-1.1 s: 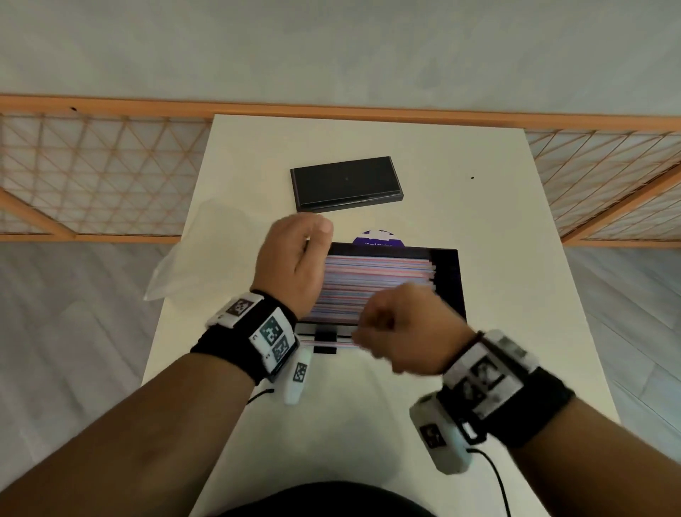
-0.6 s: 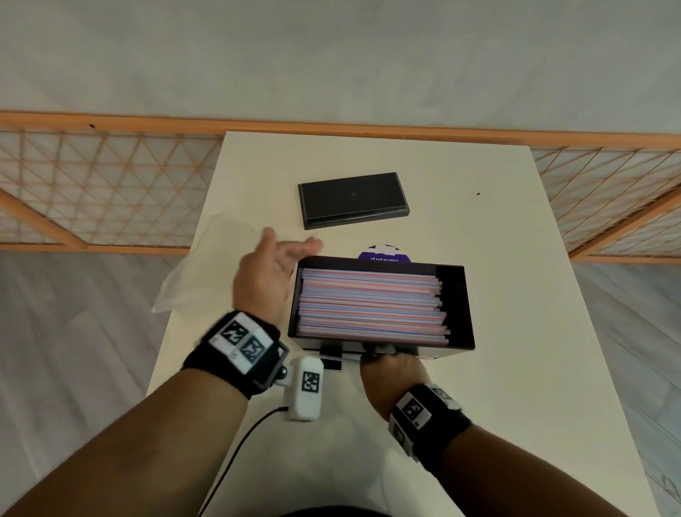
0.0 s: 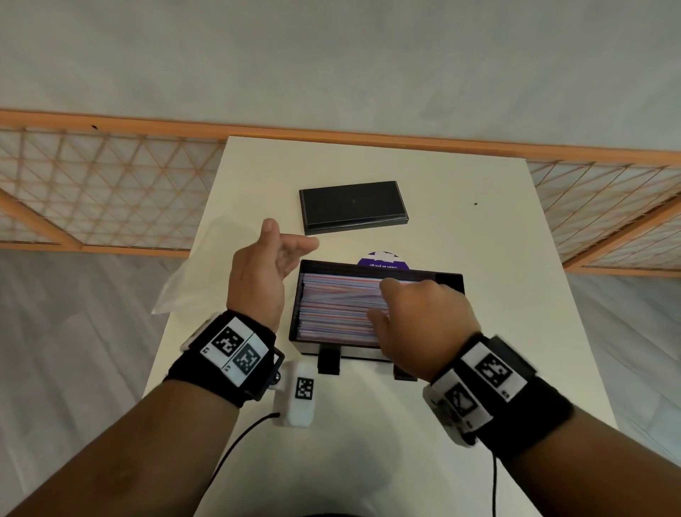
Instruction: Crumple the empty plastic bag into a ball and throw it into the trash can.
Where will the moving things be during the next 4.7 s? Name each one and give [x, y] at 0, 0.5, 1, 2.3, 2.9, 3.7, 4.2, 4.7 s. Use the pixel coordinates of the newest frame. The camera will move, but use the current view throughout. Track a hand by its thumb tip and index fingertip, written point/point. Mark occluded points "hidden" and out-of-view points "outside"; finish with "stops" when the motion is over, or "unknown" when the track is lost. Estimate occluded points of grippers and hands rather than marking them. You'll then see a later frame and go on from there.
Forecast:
clear plastic bag: [210, 265] [210, 265] [210, 265] [210, 265] [210, 265] [229, 262] [377, 220] [400, 241]
left hand: [264, 224]/[313, 244] [323, 245]/[342, 273] [341, 252]/[352, 278] [365, 260]/[366, 314] [366, 256]/[360, 308] [252, 285]/[249, 298] [347, 221]/[369, 225] [395, 278]/[383, 250]
right hand: [376, 312]/[390, 306] [384, 298]/[381, 296] [381, 281]/[381, 286] [376, 274]/[373, 285] [378, 270]/[375, 280] [413, 219]/[418, 224] [380, 251]/[383, 247] [391, 244]/[392, 249]

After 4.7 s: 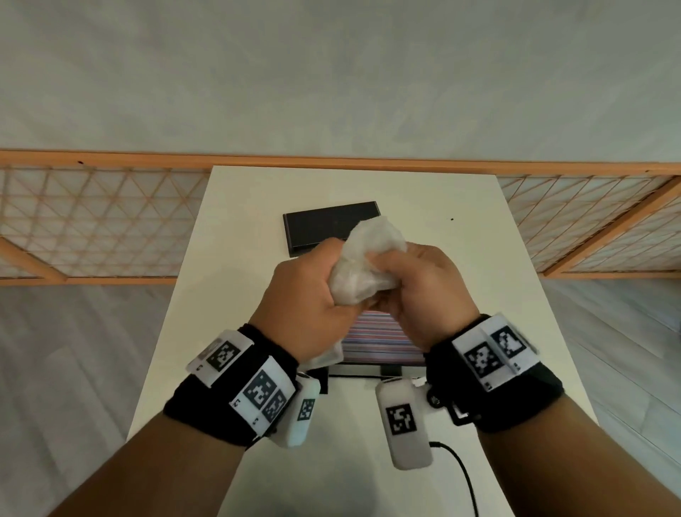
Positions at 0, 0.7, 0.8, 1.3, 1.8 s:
clear plastic bag: [363, 264] [356, 295] [333, 275] [309, 340] hidden
left hand: [370, 296]/[358, 271] [372, 308]/[376, 263] [357, 294]/[359, 241] [336, 344]/[341, 279] [257, 379]/[261, 317]
right hand: [363, 265]/[366, 269] [353, 269]/[335, 281] [336, 279]/[339, 258] [312, 311]/[294, 320] [229, 359]/[219, 381]

